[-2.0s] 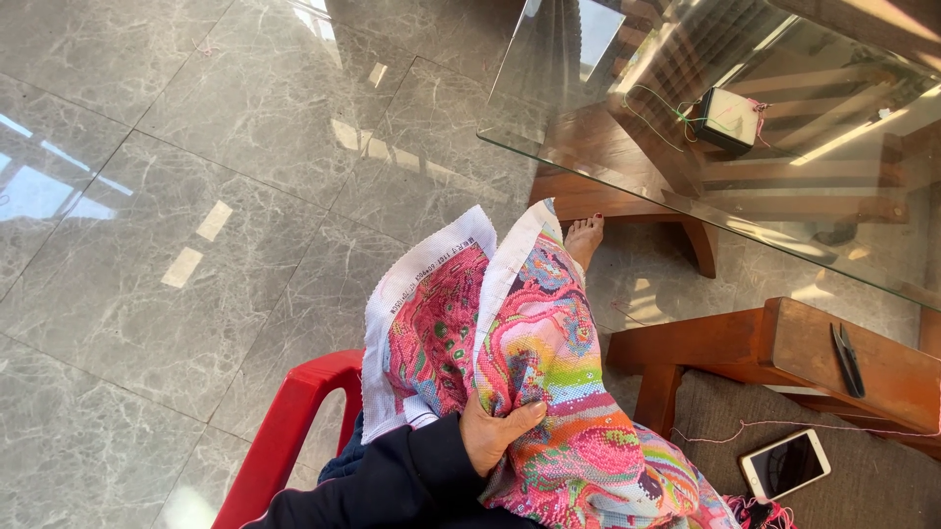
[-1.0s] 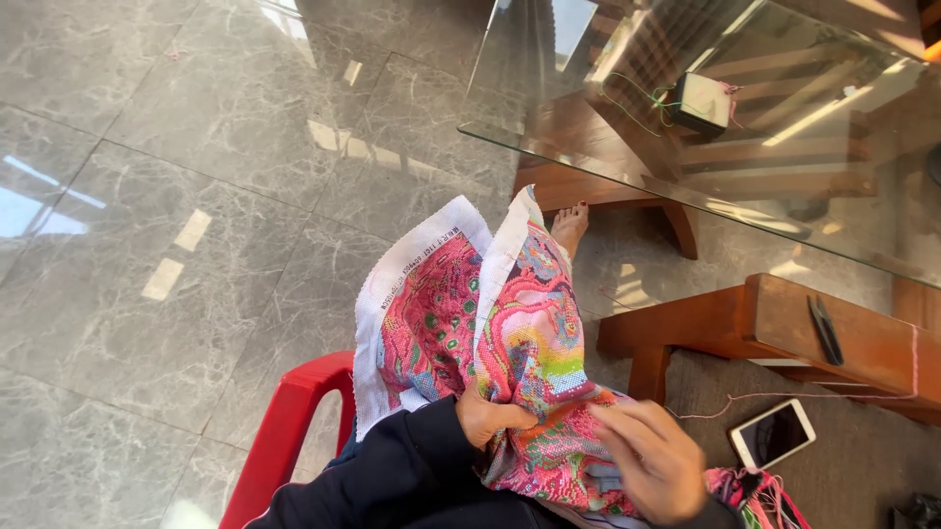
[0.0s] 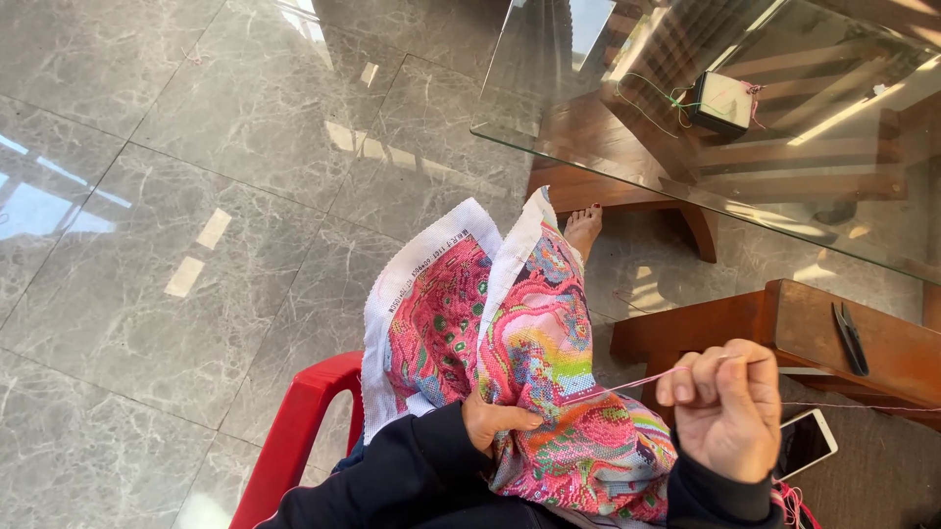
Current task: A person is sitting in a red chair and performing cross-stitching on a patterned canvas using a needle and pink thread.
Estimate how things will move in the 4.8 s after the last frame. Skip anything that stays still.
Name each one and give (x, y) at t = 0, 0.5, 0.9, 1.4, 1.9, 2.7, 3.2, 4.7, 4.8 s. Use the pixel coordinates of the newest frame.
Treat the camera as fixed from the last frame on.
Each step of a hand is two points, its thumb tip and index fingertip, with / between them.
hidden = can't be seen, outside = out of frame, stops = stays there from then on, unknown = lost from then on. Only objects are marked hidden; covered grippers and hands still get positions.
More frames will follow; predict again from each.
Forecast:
needle with pink thread: (644, 381) (669, 371) (687, 361) (566, 418) (557, 413) (556, 411) (555, 412) (603, 485) (608, 488)
left hand: (533, 432)/(542, 416) (547, 393)/(533, 351) (543, 395)/(532, 358) (541, 407)/(547, 379) (535, 416)/(542, 397) (548, 404)/(555, 379) (546, 407)/(554, 383) (532, 419)/(546, 402) (543, 416)/(550, 395)
right hand: (728, 367)/(721, 368) (732, 358)/(735, 359) (757, 345)/(757, 353) (583, 425)/(572, 420) (569, 425)/(565, 409) (570, 425)/(565, 408) (564, 420)/(562, 413) (639, 513)/(642, 527) (627, 487)/(632, 499)

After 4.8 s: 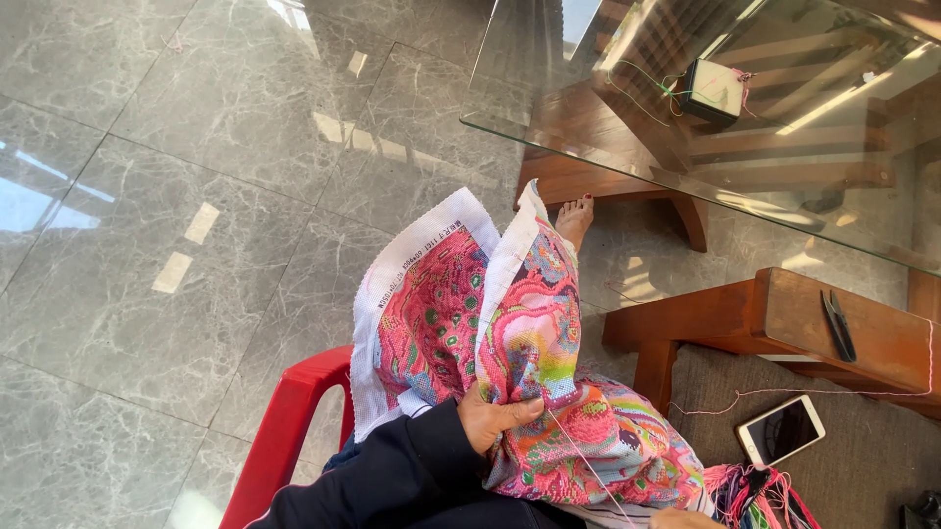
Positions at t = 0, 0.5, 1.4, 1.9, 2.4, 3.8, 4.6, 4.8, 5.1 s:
needle with pink thread: (600, 482) (548, 416) (549, 413) (548, 414) (548, 413) (609, 370) (553, 407) stops
left hand: (535, 410)/(542, 390) (545, 414)/(555, 377) (550, 415)/(554, 381) (539, 409)/(545, 382) (538, 410)/(547, 383) (549, 422)/(559, 380) (539, 403)/(550, 375) stops
right hand: (619, 481)/(623, 492) (570, 423)/(558, 404) (564, 420)/(555, 402) (562, 415)/(555, 403) (562, 415)/(553, 406) (700, 357)/(698, 346) (563, 424)/(559, 406) (565, 422)/(559, 405) (563, 416)/(557, 404)

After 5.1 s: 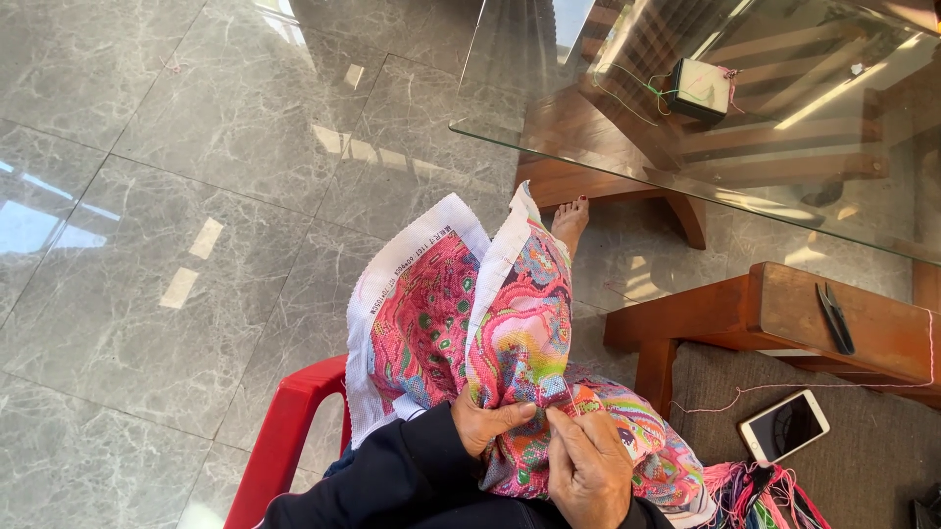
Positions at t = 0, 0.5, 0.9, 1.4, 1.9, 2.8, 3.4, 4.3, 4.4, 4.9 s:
needle with pink thread: (544, 408) (542, 408) (546, 416) (543, 420) (531, 440) (553, 423) (549, 421) (549, 414) stops
left hand: (536, 405)/(540, 380) (532, 406)/(537, 385) (544, 420)/(551, 388) (555, 419)/(555, 393) (554, 423)/(547, 374) (540, 425)/(549, 387) (538, 421)/(550, 392) (535, 408)/(543, 403) (539, 405)/(549, 408) (539, 408)/(559, 410)
right hand: (557, 419)/(551, 406) (552, 417)/(548, 411) (548, 420)/(551, 406) (544, 426)/(554, 404) (544, 441)/(540, 436) (563, 437)/(559, 419) (562, 434)/(557, 418) (553, 424)/(556, 413) stops

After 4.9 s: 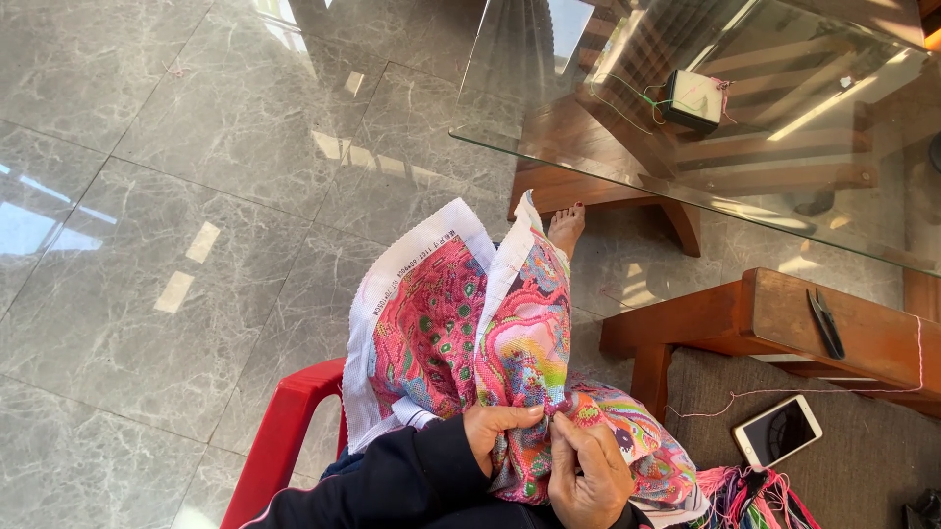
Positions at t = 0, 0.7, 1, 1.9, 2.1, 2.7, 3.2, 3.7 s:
needle with pink thread: (551, 414) (548, 416) (557, 425) (590, 400) (630, 392) (560, 427) stops
left hand: (543, 410)/(561, 413) (541, 414)/(545, 410) (548, 417)/(552, 388) (552, 442)/(557, 410) (551, 442)/(559, 404) (548, 419)/(554, 396) stops
right hand: (554, 425)/(558, 416) (550, 423)/(556, 418) (560, 435)/(566, 425) (624, 372)/(620, 374) (705, 359)/(698, 362) (567, 439)/(566, 424) (569, 439)/(565, 423) (561, 434)/(559, 424)

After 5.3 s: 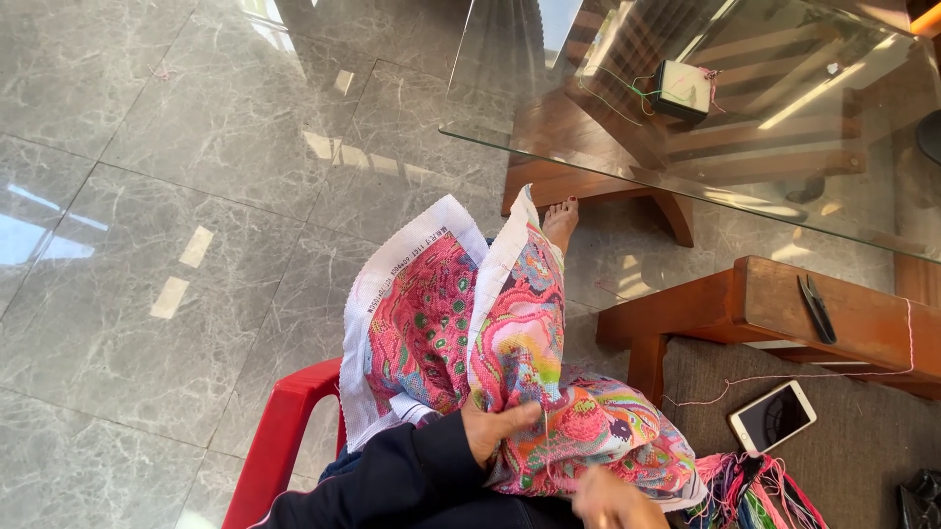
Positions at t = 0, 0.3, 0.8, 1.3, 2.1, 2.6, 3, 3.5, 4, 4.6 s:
needle with pink thread: (548, 453) (555, 417) (552, 416) (551, 419) (547, 422) (546, 423) (560, 413) (547, 419) (576, 395) (555, 425)
left hand: (540, 411)/(545, 387) (542, 417)/(549, 383) (542, 417)/(551, 391) (541, 413)/(540, 387) (540, 410)/(550, 380) (540, 413)/(553, 399) (545, 431)/(553, 390) (551, 436)/(554, 400) (543, 440)/(547, 413) (537, 416)/(534, 401)
right hand: (588, 485)/(577, 487) (570, 430)/(562, 413) (566, 426)/(559, 410) (559, 424)/(558, 414) (554, 427)/(554, 417) (553, 428)/(553, 419) (570, 422)/(567, 406) (551, 422)/(551, 413) (609, 361)/(604, 369) (574, 430)/(564, 422)

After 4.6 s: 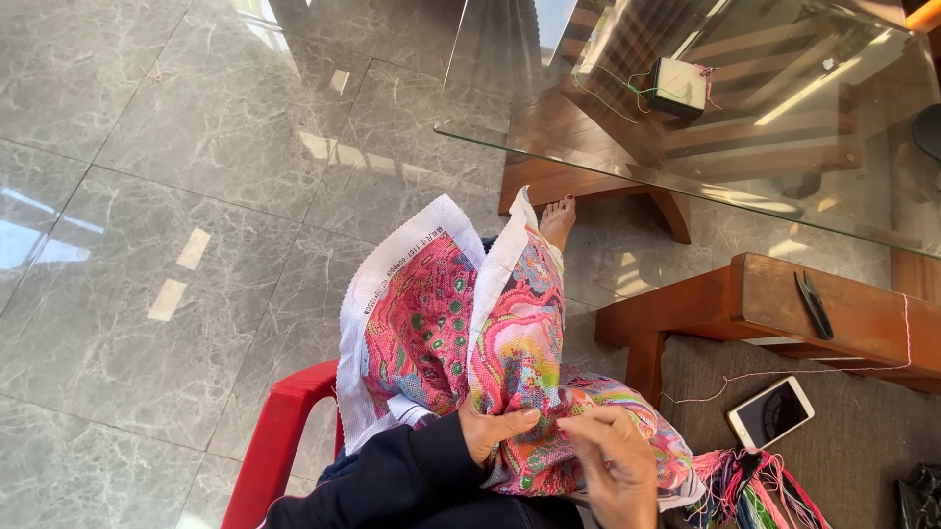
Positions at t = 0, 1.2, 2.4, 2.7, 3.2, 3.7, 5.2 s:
needle with pink thread: (556, 423) (544, 416) (541, 418) (549, 413) (542, 417) (586, 477) (552, 419)
left hand: (538, 415)/(535, 399) (539, 407)/(543, 380) (540, 407)/(544, 383) (546, 423)/(554, 393) (553, 424)/(554, 391) (541, 418)/(519, 392) (547, 424)/(550, 392)
right hand: (575, 428)/(564, 420) (553, 424)/(551, 413) (546, 419)/(549, 418) (553, 417)/(558, 405) (548, 423)/(551, 412) (624, 514)/outside (569, 420)/(561, 413)

